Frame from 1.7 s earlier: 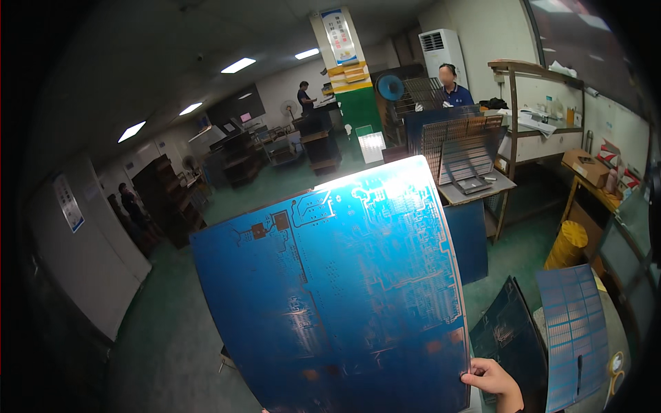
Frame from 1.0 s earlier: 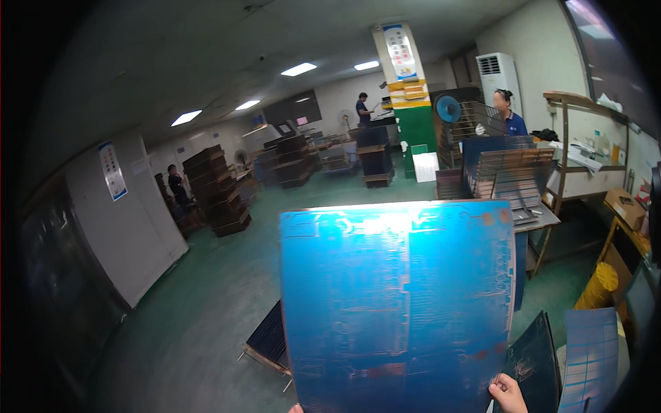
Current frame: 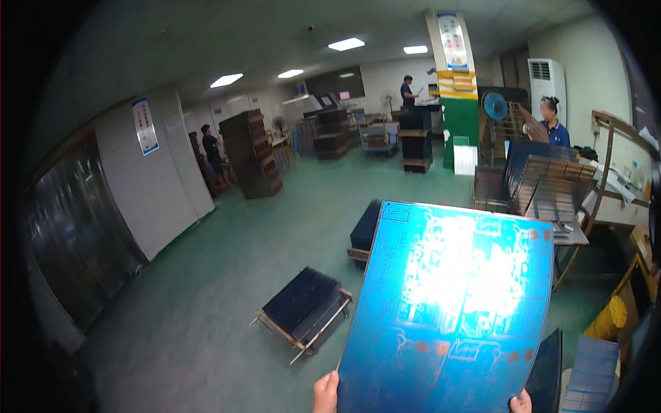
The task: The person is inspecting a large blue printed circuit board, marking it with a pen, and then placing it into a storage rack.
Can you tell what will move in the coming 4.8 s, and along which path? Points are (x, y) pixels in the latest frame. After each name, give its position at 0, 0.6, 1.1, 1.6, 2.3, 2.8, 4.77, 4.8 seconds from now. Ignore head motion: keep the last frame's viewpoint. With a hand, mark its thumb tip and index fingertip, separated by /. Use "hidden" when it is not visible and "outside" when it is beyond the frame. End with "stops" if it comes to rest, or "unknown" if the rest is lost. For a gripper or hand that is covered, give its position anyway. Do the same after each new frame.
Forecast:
large blue printed circuit board: (449, 315) (478, 298) (400, 307) (394, 327) (371, 330) (362, 333) hidden hidden
large blue printed circuit board: hidden hidden hidden hidden hidden (381, 316) (438, 334) (436, 334)
left hand: (334, 373)/(345, 375) (352, 382)/(358, 380) (348, 380)/(355, 377) (345, 384)/(351, 381) (348, 386)/(355, 384) (347, 384)/(353, 381) (303, 373)/(329, 383) (302, 374)/(328, 384)
right hand: (509, 398)/(511, 388) (528, 360)/(529, 349) (418, 345)/(428, 334) (414, 337)/(421, 320) (374, 358)/(380, 352) (384, 344)/(392, 336) (532, 381)/(527, 367) (531, 381)/(526, 367)

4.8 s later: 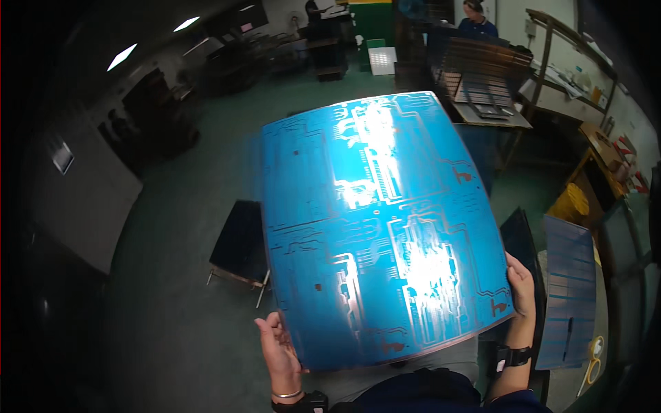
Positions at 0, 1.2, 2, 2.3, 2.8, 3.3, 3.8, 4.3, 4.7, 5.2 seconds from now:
large blue printed circuit board: (382, 227) (385, 207) (382, 192) (377, 188) (379, 186) (381, 184) (370, 192) (346, 204) (333, 198) (375, 229)
left hand: (253, 319)/(285, 320) (281, 339)/(302, 328) (288, 328)/(297, 340) (285, 327)/(296, 336) (285, 328)/(294, 337) (286, 327)/(295, 336) (282, 329)/(294, 337) (259, 331)/(276, 335) (255, 332)/(272, 335) (260, 320)/(271, 317)
right hand: (511, 267)/(499, 252) (492, 269)/(491, 268) (484, 272)/(483, 261) (482, 273)/(480, 262) (480, 272)/(480, 260) (479, 274)/(477, 262) (479, 276)/(477, 264) (472, 289)/(477, 283) (469, 296)/(473, 289) (475, 249)/(466, 240)

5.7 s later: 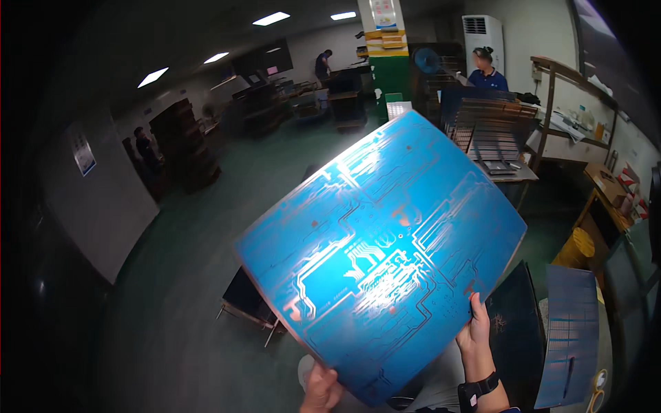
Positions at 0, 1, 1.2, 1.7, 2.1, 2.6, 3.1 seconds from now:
large blue printed circuit board: (382, 256) (404, 267) (390, 277) (377, 283) (379, 278) (376, 278) (371, 300)
left hand: (327, 366)/(326, 343) (312, 351)/(327, 349) (294, 351)/(309, 350) (265, 356)/(275, 357) (256, 355)/(265, 358) (248, 358)/(256, 363) (242, 361)/(256, 364)
right hand: (480, 293)/(470, 281) (478, 341)/(473, 321) (477, 338)/(471, 320) (531, 314)/(524, 304) (533, 313)/(519, 307) (524, 319)/(510, 319) (500, 317)/(497, 326)

